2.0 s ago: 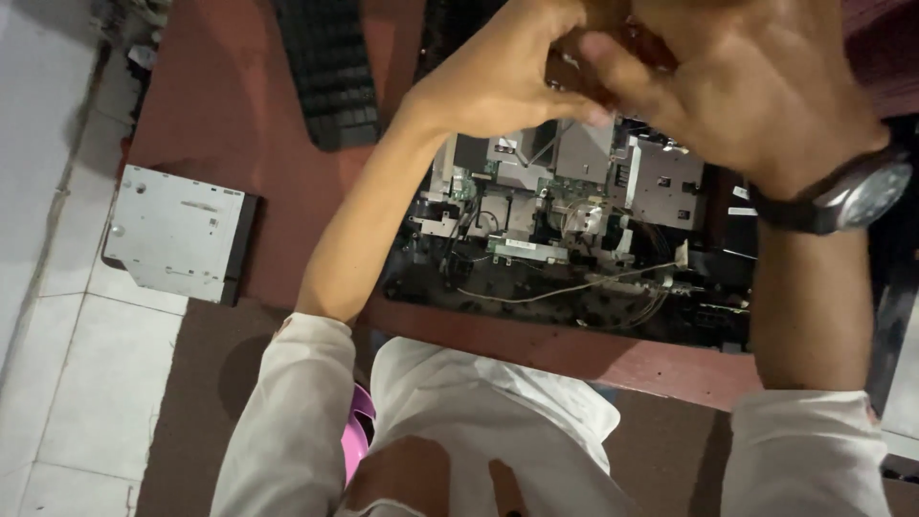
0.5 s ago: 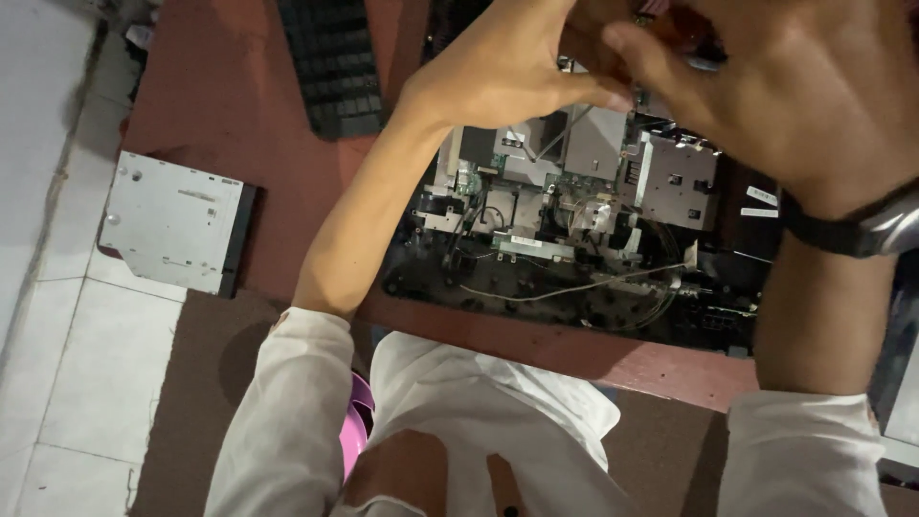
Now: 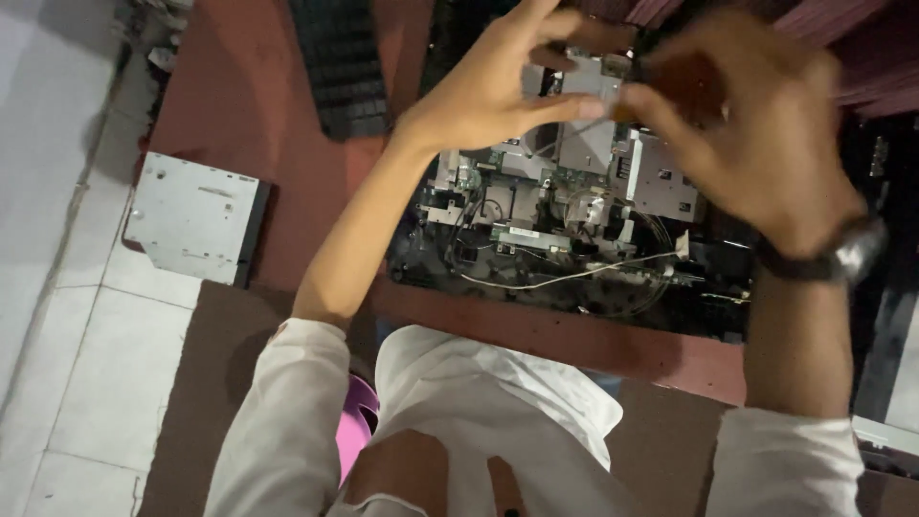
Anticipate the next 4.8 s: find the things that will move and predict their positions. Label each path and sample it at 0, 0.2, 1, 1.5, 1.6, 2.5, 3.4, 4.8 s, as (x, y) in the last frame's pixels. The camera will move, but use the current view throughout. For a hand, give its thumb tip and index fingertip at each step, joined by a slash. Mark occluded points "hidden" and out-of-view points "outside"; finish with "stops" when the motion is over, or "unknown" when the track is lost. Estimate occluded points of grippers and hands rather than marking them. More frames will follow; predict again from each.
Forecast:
silver optical disc drive: (195, 218) (195, 218) (195, 218) (195, 218) (195, 218) (233, 244) (521, 183) (808, 225)
long orange-handled screwdriver: (632, 106) (690, 150) (807, 237) hidden hidden hidden (842, 172) (842, 172)
left hand: (598, 107)/outside (449, 69)/outside (350, 45)/outside (339, 151)/(277, 97) (308, 209)/(181, 126) (306, 277)/(136, 233) (554, 253)/(422, 150) (625, 150)/(627, 149)

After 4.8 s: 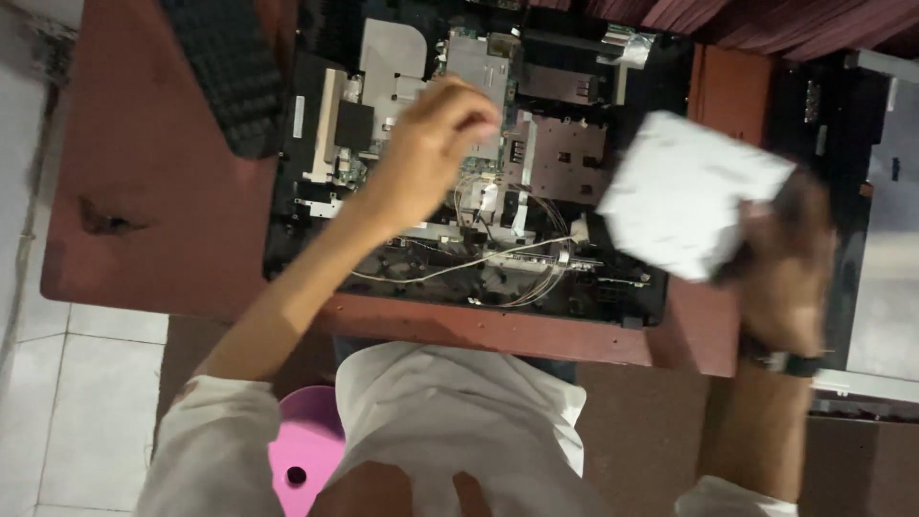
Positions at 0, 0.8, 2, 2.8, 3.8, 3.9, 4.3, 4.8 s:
silver optical disc drive: (692, 197) (700, 176) (697, 177) (687, 177) (615, 158) (615, 156) (610, 154) (603, 160)
left hand: (493, 125)/(492, 124) (458, 144)/(463, 116) (456, 148)/(461, 127) (454, 151)/(461, 134) stops
right hand: (745, 203)/(773, 177) (726, 157)/(730, 133) (734, 164)/(754, 128) (724, 169)/(708, 153) (695, 163)/(706, 128) (702, 164)/(714, 136) (693, 165)/(706, 133) (681, 167)/(693, 141)

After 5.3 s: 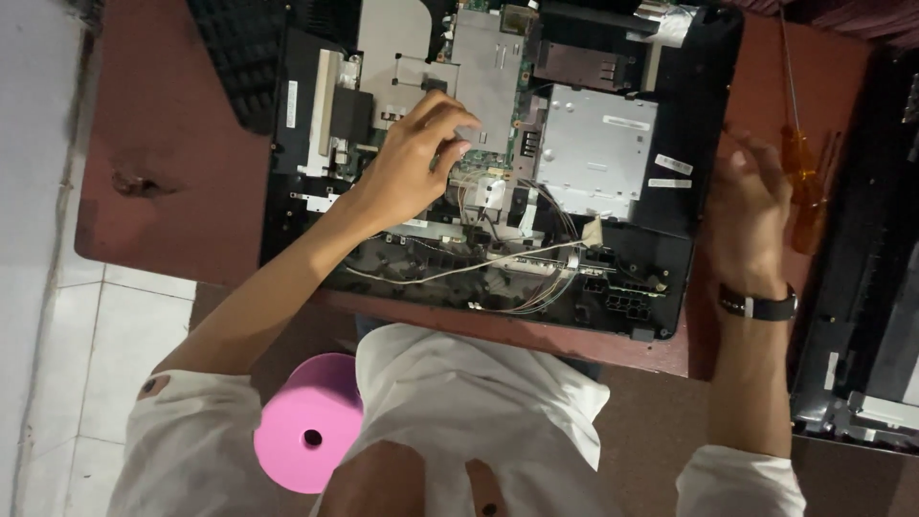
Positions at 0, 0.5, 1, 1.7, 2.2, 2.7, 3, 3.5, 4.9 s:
silver optical disc drive: (603, 154) (587, 150) (585, 153) (580, 148) (578, 151) (573, 156) (577, 160) (602, 166) (564, 147)
left hand: (465, 144)/(477, 131) (465, 145)/(476, 129) (465, 143)/(476, 131) (440, 170)/(469, 196) (455, 154)/(498, 140) (428, 169)/(496, 152) (441, 168)/(506, 160) (461, 186)/(549, 180) (378, 125)/(416, 126)
right hand: (736, 160)/(738, 139) (691, 185)/(721, 131) (655, 199)/(713, 123) (656, 197)/(722, 127) (661, 177)/(708, 132) (650, 174)/(668, 139) (646, 175)/(669, 139) (664, 170)/(688, 147) (650, 177)/(701, 97)

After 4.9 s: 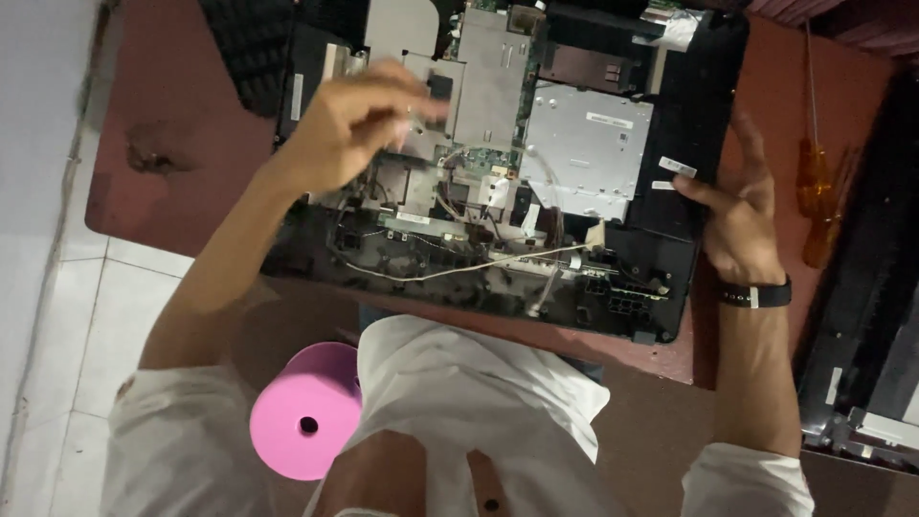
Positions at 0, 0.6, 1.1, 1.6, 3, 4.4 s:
long orange-handled screwdriver: (813, 159) (813, 159) (813, 159) hidden (772, 72) (761, 82)
left hand: (408, 125)/(448, 126) (425, 118)/(462, 99) (532, 103)/(534, 83) (535, 78)/(537, 69) (541, 97)/(526, 71) (544, 99)/(531, 80)
right hand: (675, 183)/(729, 104) (682, 184)/(734, 107) (841, 151)/(861, 166) unknown

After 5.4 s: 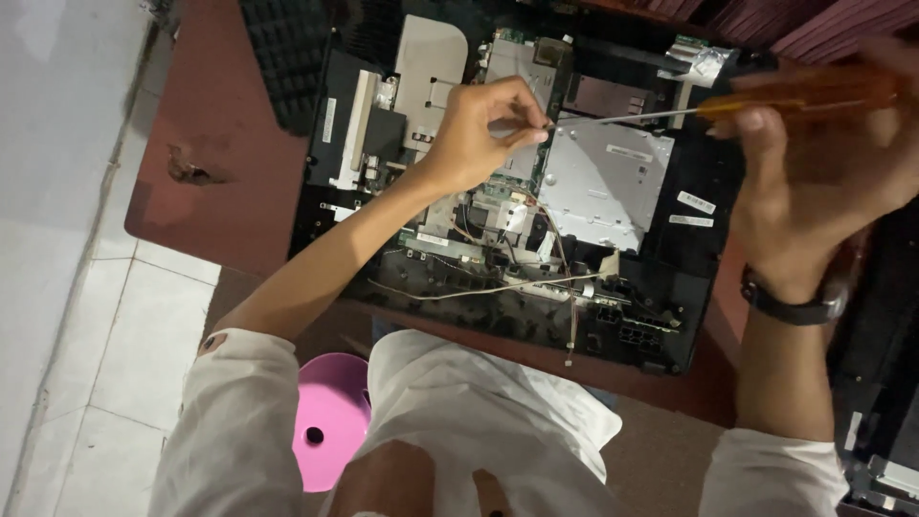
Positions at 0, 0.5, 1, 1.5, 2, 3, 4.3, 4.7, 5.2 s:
long orange-handled screwdriver: (735, 106) (662, 63) (654, 66) (682, 77) (692, 73) (623, 81) (650, 70) (623, 73) (622, 67)
left hand: (548, 135)/(542, 126) (524, 145)/(554, 142) (540, 141)/(553, 134) (549, 145)/(555, 122) (550, 148)/(552, 125) (540, 145)/(551, 128) (533, 134)/(554, 120) (526, 143)/(553, 130) (532, 145)/(555, 128)
right hand: (751, 99)/(854, 44) (661, 57)/outside (661, 58)/outside (706, 62)/outside (720, 61)/(755, 27) (603, 89)/outside (652, 59)/outside (606, 71)/outside (611, 59)/(655, 20)

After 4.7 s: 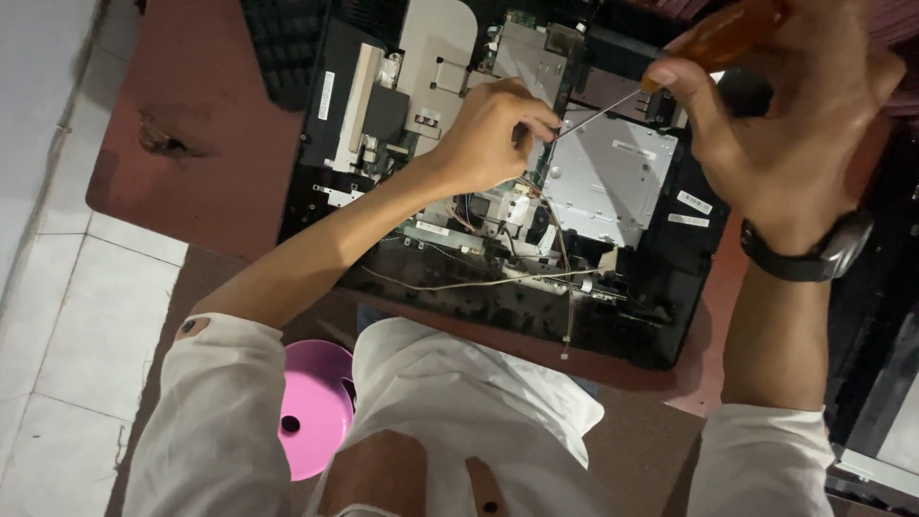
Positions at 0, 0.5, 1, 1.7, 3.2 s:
long orange-handled screwdriver: (666, 72) (665, 66) (693, 61) (700, 71) (656, 82)
left hand: (532, 135)/(561, 123) (539, 138)/(565, 122) (564, 151)/(569, 124) (565, 151)/(570, 119) (553, 140)/(563, 126)
right hand: (646, 68)/outside (654, 56)/(707, 18) (702, 38)/(752, 18) (707, 52)/(755, 41) (638, 71)/(709, 5)

